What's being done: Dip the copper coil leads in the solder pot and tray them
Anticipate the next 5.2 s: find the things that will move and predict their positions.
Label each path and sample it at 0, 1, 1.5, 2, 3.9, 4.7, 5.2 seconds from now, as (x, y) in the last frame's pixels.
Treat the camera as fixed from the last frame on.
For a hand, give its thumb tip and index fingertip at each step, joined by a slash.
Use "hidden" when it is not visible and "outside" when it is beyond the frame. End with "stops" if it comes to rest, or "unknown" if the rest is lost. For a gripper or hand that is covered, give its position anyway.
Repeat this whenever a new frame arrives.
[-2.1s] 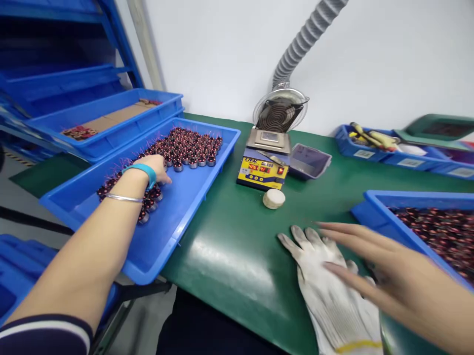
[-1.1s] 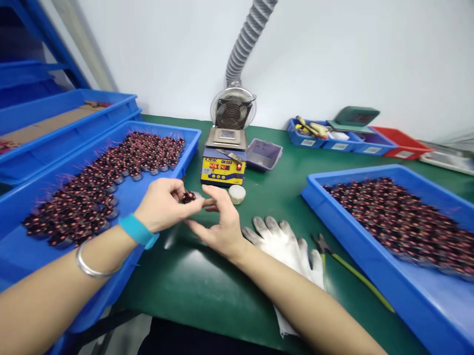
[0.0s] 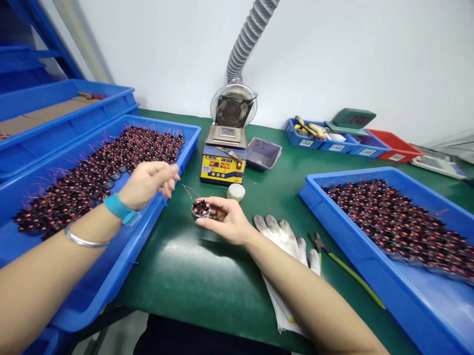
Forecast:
copper wire coil: (201, 209) (240, 120) (230, 112) (230, 119) outside hidden hidden
left hand: (183, 169)/(178, 178) (205, 222)/(196, 222) stops
right hand: (196, 225)/(194, 204) (233, 108)/(232, 120) (224, 106)/(228, 110) (222, 115)/(226, 118) outside unknown

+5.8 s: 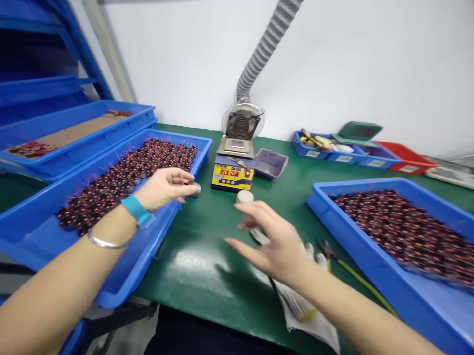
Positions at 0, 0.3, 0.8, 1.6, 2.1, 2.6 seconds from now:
copper wire coil: (195, 189) (216, 204) (221, 210) (223, 208) stops
left hand: (198, 187)/(192, 180) (232, 209)/(217, 205) (226, 199)/(216, 203) (219, 189)/(211, 195) (202, 173)/(195, 178) (225, 197)/(217, 199)
right hand: (234, 237)/(235, 209) (212, 214)/(212, 201) (212, 222)/(220, 205) (212, 217)/(222, 204) (213, 215)/(223, 204) (217, 213)/(220, 196)

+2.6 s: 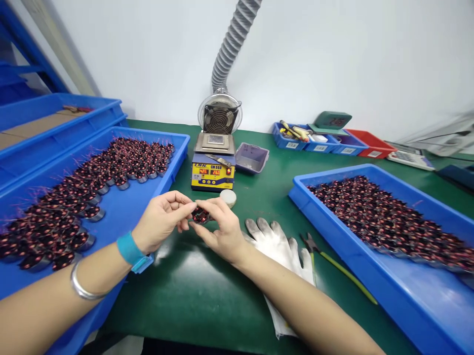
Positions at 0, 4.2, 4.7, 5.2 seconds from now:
copper wire coil: (199, 215) outside outside hidden
right hand: (193, 223)/(194, 203) outside outside (442, 270)/outside

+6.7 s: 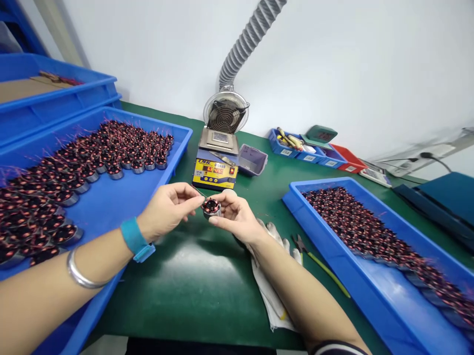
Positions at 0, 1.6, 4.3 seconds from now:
copper wire coil: (211, 207) (225, 120) hidden
left hand: (208, 199)/(202, 199) (204, 188)/(196, 205) (201, 190)/(177, 151)
right hand: (209, 222)/(210, 203) (222, 107)/(224, 114) (344, 256)/(347, 237)

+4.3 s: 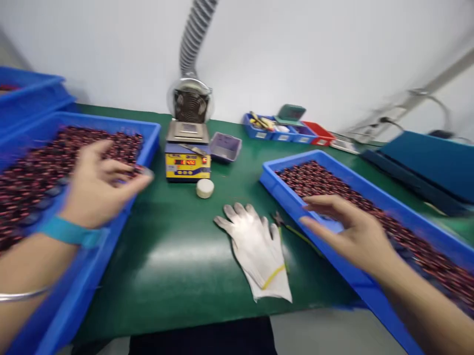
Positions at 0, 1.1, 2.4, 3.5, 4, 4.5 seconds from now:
copper wire coil: (139, 174) (174, 208) (174, 212) (184, 107) (181, 111) (195, 97)
left hand: (158, 183)/(128, 146) (142, 169)/(140, 168) (161, 187)/(149, 202) (165, 221)/(166, 213) stops
right hand: (305, 220)/(307, 203) (166, 224)/(171, 201) (166, 225)/(172, 206) (179, 104)/(189, 104) (179, 109)/(186, 110) (186, 85)/(194, 96)

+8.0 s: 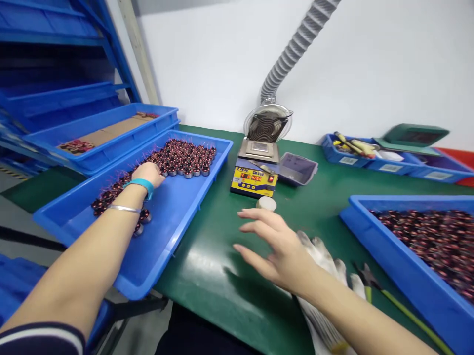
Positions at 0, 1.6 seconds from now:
left hand: (172, 178)/(165, 177) (242, 221)/(233, 217)
right hand: (243, 242)/(245, 232) (265, 128)/(268, 129)

